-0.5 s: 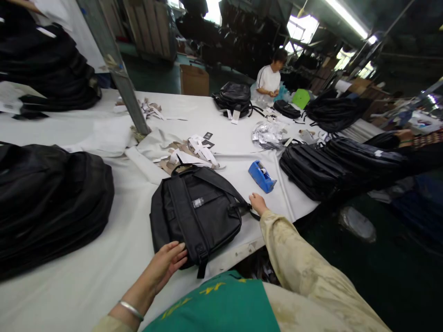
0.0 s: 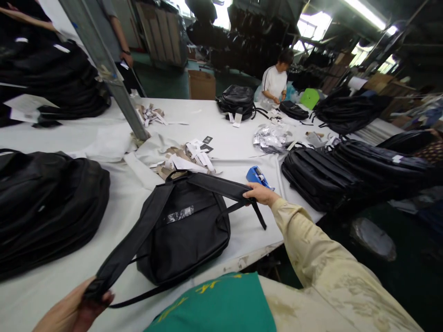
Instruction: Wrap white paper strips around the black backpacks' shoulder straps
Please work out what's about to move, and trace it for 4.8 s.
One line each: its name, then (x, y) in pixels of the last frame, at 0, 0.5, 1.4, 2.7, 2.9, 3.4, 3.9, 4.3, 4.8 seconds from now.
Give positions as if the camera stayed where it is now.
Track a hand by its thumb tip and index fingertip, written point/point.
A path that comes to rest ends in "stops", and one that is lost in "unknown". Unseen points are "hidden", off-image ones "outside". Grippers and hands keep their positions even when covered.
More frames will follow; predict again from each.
black backpack: (183, 229) (191, 235) (199, 221) (187, 212) (191, 222) (199, 221) (199, 214) stops
right hand: (242, 198)/(241, 195) (208, 196)/(206, 196) (228, 217)/(221, 214) (216, 202)/(219, 207) (214, 204)/(213, 205) (220, 177)/(217, 180) (215, 180)/(218, 185) (209, 184)/(210, 188) (202, 174)/(203, 180)

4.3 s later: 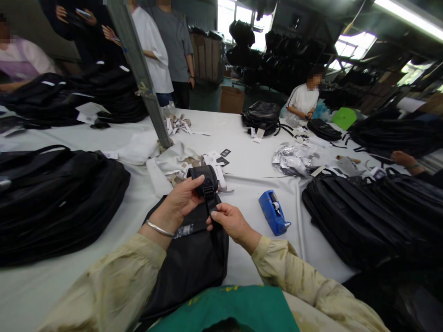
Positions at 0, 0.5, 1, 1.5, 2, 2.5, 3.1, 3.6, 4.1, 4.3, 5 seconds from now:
black backpack: (192, 254) (193, 251) (193, 249) (190, 254) (189, 255) (182, 251) (159, 262) (172, 256) (166, 258) (165, 256) (159, 258)
left hand: (205, 177)/(208, 175) (204, 177)/(209, 178) (199, 173)/(206, 174) (191, 167)/(199, 165) (205, 178)/(209, 179) (149, 248)/(143, 248) (124, 226)/(133, 224) (160, 211)/(156, 213) (156, 225)/(158, 227) (155, 221)/(154, 223) (147, 211)/(145, 216)
right hand: (211, 212)/(213, 215) (206, 198)/(208, 204) (204, 197)/(205, 203) (203, 235)/(203, 233) (221, 247)/(217, 233) (248, 246)/(248, 248) (164, 261)/(164, 257) (142, 256)/(153, 253) (148, 249)/(151, 246) (149, 250)/(150, 254) (142, 241)/(143, 240)

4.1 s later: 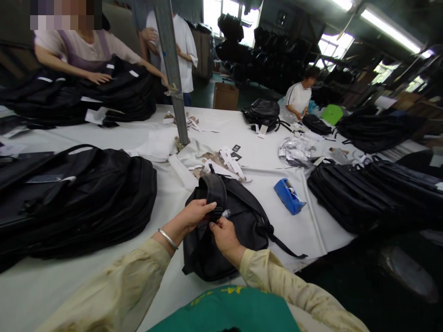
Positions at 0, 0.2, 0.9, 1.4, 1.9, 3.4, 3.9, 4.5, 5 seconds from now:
white paper strip: hidden hidden hidden hidden hidden hidden (203, 160) (225, 195) (238, 237)
left hand: (219, 203)/(215, 206) (215, 201)/(211, 204) (206, 194)/(205, 198) (206, 188)/(202, 188) (204, 191)/(200, 193) (212, 233)/(211, 237) unknown
right hand: (210, 224)/(208, 223) (211, 225)/(210, 229) (207, 217)/(205, 218) (204, 231)/(204, 232) (194, 233)/(194, 225) (208, 241)/(203, 237) (200, 167)/(201, 165) (239, 200)/(237, 202) (236, 217)/(231, 221)

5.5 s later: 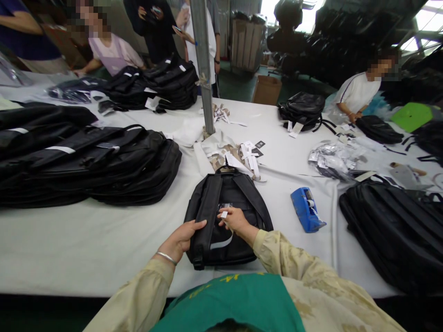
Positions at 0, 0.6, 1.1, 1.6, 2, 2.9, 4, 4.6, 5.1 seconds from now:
black backpack: (227, 218) (225, 218) (224, 218) (225, 217) (223, 218) (223, 220) (220, 224) (219, 222) (222, 218)
white paper strip: (225, 240) (208, 249) (208, 250) (208, 247) (215, 239) (200, 226) (198, 225) (199, 225) (194, 225)
left hand: (209, 223)/(209, 222) (203, 223)/(204, 225) (201, 225)/(199, 223) (201, 226)/(197, 225) (198, 226)/(198, 230) (198, 227)/(198, 230) (198, 226)/(197, 229) (192, 222)/(196, 228) (191, 223)/(194, 230)
right hand: (219, 217)/(218, 213) (202, 230)/(203, 233) (206, 234)/(208, 234) (202, 224)/(204, 226) (207, 234)/(208, 232) (189, 218)/(191, 220) (188, 222)/(187, 223) (189, 222)/(190, 222) (193, 226)/(194, 225)

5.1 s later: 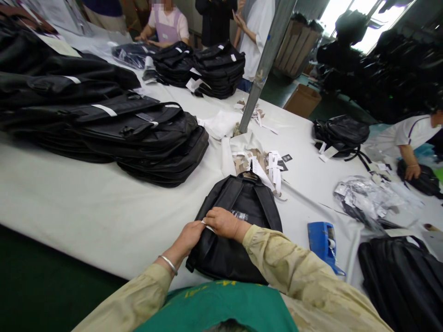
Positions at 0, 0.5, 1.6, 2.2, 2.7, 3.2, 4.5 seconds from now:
piece of clear tape: hidden hidden hidden hidden (340, 267) (329, 268) (218, 227)
left hand: (206, 223)/(206, 231) (211, 223)/(211, 227) (210, 220)/(210, 222) unknown
right hand: (206, 227)/(206, 225) (210, 228)/(209, 221) (216, 236)/(216, 225) unknown

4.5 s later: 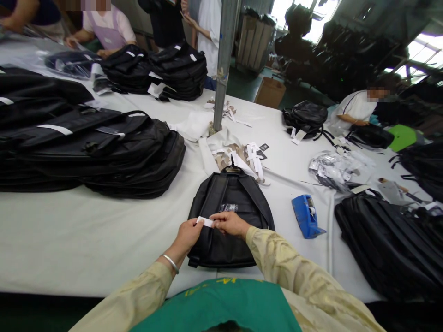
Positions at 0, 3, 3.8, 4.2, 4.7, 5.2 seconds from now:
black backpack: (230, 219) (229, 218) (229, 218) (228, 219) (228, 223) (248, 229)
right hand: (216, 227)/(210, 218) (217, 224)/(213, 221) (210, 220)/(217, 227) (208, 219)/(213, 226) (266, 217)/(268, 216) (266, 177)/(261, 177)

